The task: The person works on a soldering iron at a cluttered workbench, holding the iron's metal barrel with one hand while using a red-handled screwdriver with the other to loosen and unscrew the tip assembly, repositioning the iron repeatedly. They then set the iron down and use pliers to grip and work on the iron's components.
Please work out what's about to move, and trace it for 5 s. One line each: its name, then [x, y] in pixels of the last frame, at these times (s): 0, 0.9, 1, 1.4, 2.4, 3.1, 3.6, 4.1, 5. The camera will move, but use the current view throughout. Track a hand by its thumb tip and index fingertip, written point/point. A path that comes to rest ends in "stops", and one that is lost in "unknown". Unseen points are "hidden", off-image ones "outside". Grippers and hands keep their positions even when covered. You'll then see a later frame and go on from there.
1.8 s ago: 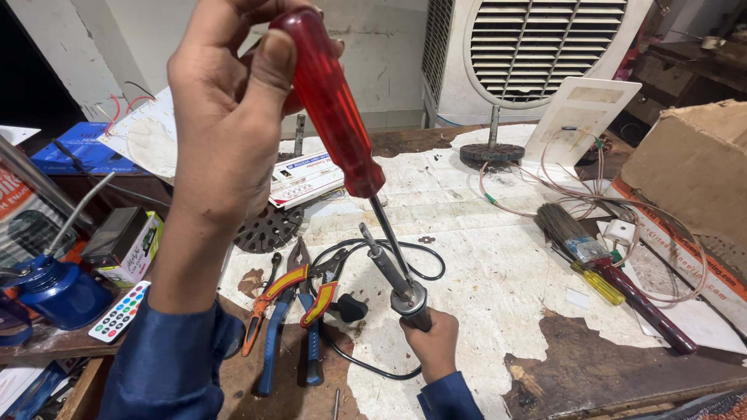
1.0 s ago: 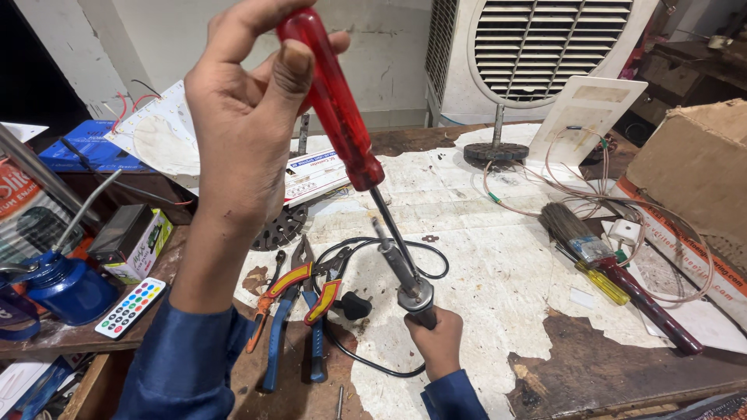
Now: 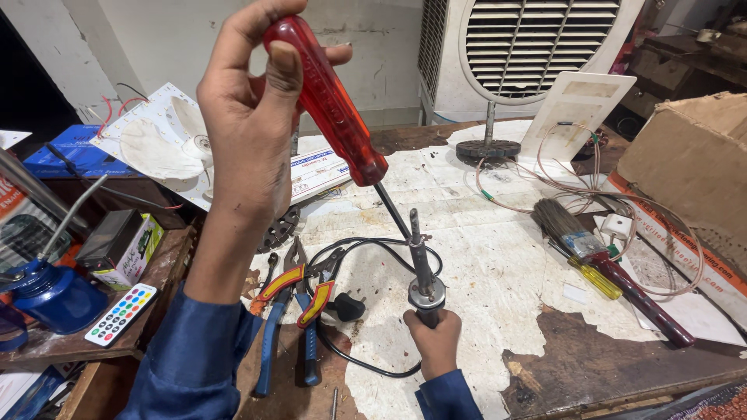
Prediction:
red-handled screwdriver: [354, 147] [343, 143] [338, 144] [317, 149] [323, 153] [343, 150] [360, 146] [357, 143] [366, 144]
soldering iron: [426, 289] [397, 298] [385, 303] [374, 308] [414, 292] [418, 290] [427, 287] [418, 289] [414, 291]
left hand: [287, 62]/[302, 15] [258, 31]/[288, 26] [264, 32]/[299, 32] [250, 48]/[273, 36] [228, 65]/[250, 41] [261, 66]/[281, 18] [277, 47]/[304, 26] [308, 34]/[312, 35] [308, 25]/[329, 28]
right hand: [407, 314]/[414, 328] [397, 319]/[404, 328] [394, 326]/[398, 328] [391, 327]/[400, 331] [406, 318]/[414, 329] stops

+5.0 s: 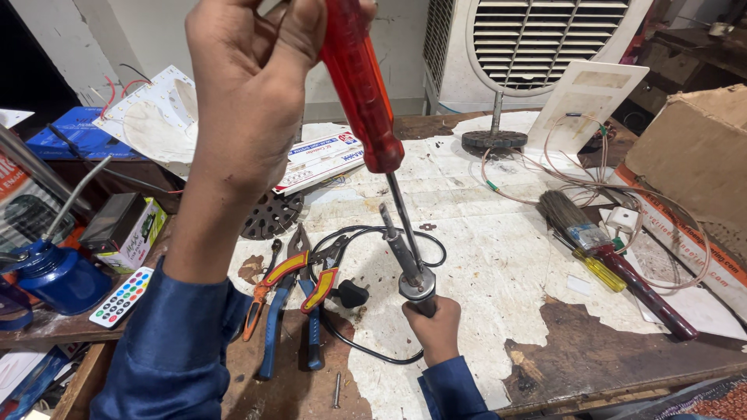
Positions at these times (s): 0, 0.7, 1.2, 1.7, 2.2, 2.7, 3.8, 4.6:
soldering iron: [416, 281] [413, 280] [421, 277] [415, 276] [414, 278] [417, 275] [414, 277] [394, 287]
left hand: [319, 1]/[340, 7] [314, 17]/[339, 3] [340, 30]/outside [308, 23]/[333, 4] [302, 33]/outside [339, 21]/outside [336, 4]/[355, 15] outside/[329, 21]

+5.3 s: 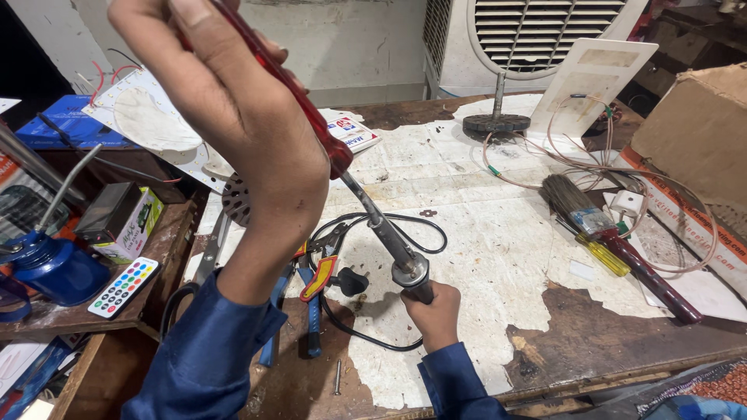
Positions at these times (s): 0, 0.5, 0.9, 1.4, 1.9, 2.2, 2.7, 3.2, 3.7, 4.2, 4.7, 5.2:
red-handled screwdriver: [326, 139] [321, 140] [328, 133] [302, 143] [324, 142] [326, 152] [323, 134] [316, 134] [307, 145] [314, 139] [347, 128] [356, 153]
soldering iron: [409, 267] [407, 266] [407, 266] [406, 269] [398, 268] [410, 268] [426, 271] [382, 286] [408, 270] [409, 270] [425, 266] [414, 269]
left hand: [212, 13]/outside [232, 4]/[235, 10] outside/[274, 19] outside/[220, 26] outside/[269, 40] outside/[225, 14] outside/[263, 46] outside/[263, 7] outside outside/[248, 43] outside outside/[276, 41]
right hand: [405, 291]/[414, 300] [405, 292]/[413, 298] [405, 293]/[412, 299] [405, 295]/[413, 301] [408, 298]/[404, 298] [410, 294]/[419, 303] [412, 295]/[421, 307] [395, 307]/[404, 306] [406, 295]/[416, 304] stops

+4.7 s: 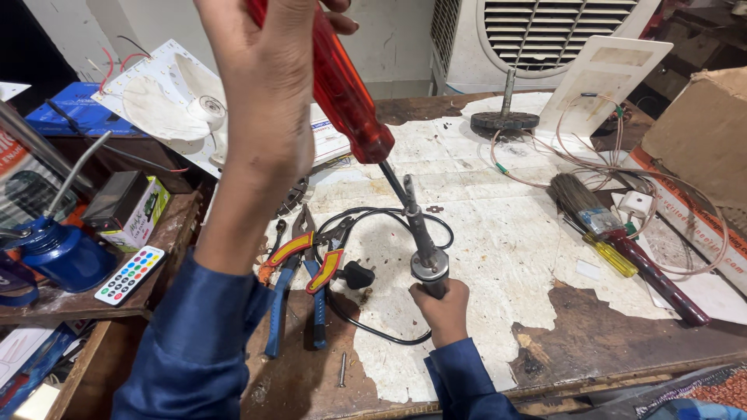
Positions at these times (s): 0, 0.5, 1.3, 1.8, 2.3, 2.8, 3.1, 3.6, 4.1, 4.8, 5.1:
red-handled screwdriver: [358, 120] [366, 146] [380, 198] [340, 139] [335, 143] [328, 147] [336, 146] [322, 144] [330, 143] [338, 152] [374, 126]
soldering iron: [428, 262] [417, 266] [414, 268] [412, 268] [393, 276] [417, 265] [415, 265] [418, 264] [420, 262] [420, 267] [440, 259]
left hand: outside outside/[290, 30] [282, 2]/[284, 31] outside/[306, 32] outside/[300, 44] outside/[273, 36] outside/[251, 7] outside/[215, 6] outside/[263, 20] outside/[281, 54] outside/[324, 51]
right hand: [414, 287]/[421, 297] [410, 291]/[419, 297] [412, 293]/[417, 300] [410, 294]/[416, 296] [400, 299]/[408, 299] [410, 291]/[417, 292] [410, 291]/[416, 293] [410, 290]/[417, 295] [412, 288]/[419, 296] [412, 292]/[420, 296] [419, 289]/[426, 300]

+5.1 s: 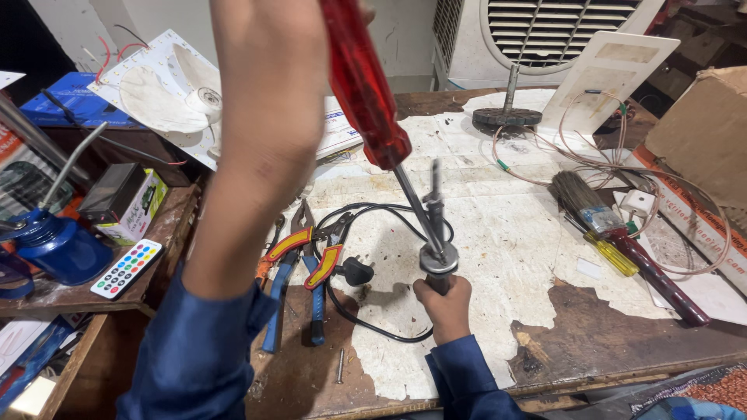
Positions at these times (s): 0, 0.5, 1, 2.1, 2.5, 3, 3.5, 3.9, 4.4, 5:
red-handled screwdriver: [375, 120] [367, 137] [365, 177] [316, 139] [310, 139] [309, 139] [314, 140] [314, 139] [324, 142] [351, 150]
soldering iron: [439, 255] [426, 263] [351, 300] [408, 265] [412, 264] [420, 261] stops
left hand: outside/[324, 42] outside/[326, 34] [407, 27]/[385, 101] [212, 5]/[260, 45] outside/[245, 35] outside/[209, 7] outside/[225, 22] outside/[232, 36] outside/[257, 38] outside/[295, 37]
right hand: [418, 286]/[424, 297] [414, 288]/[421, 297] [396, 305]/[398, 304] [406, 290]/[415, 297] [410, 288]/[417, 294] [414, 288]/[420, 294] stops

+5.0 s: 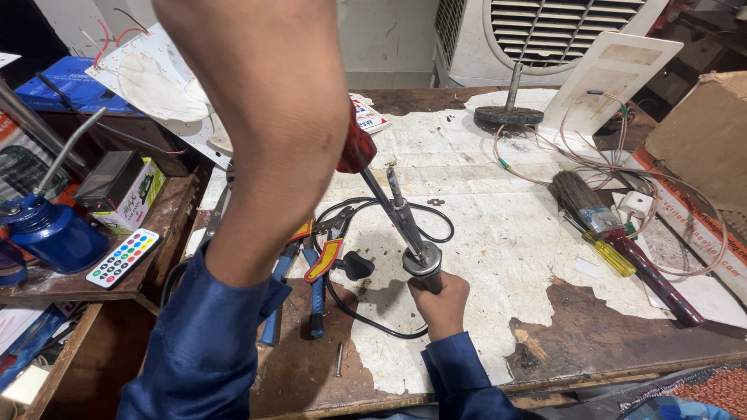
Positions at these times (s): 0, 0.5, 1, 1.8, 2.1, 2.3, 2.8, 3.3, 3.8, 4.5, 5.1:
red-handled screwdriver: [355, 144] [372, 132] [384, 115] [422, 123] [423, 122] [433, 135] [432, 189] [458, 124] [419, 185] [426, 115] [294, 119]
soldering iron: [421, 257] [432, 258] [439, 257] [438, 258] [437, 257] [436, 256] [434, 259] [444, 261] [419, 256] [432, 252] [400, 254]
left hand: outside/[301, 26] outside/[339, 21] outside/[373, 25] outside/[435, 39] outside/[440, 40] [458, 21]/[448, 74] [466, 44]/[456, 96] [491, 9]/[473, 70] [523, 52]/[495, 90] outside/[431, 32] outside/[235, 8]

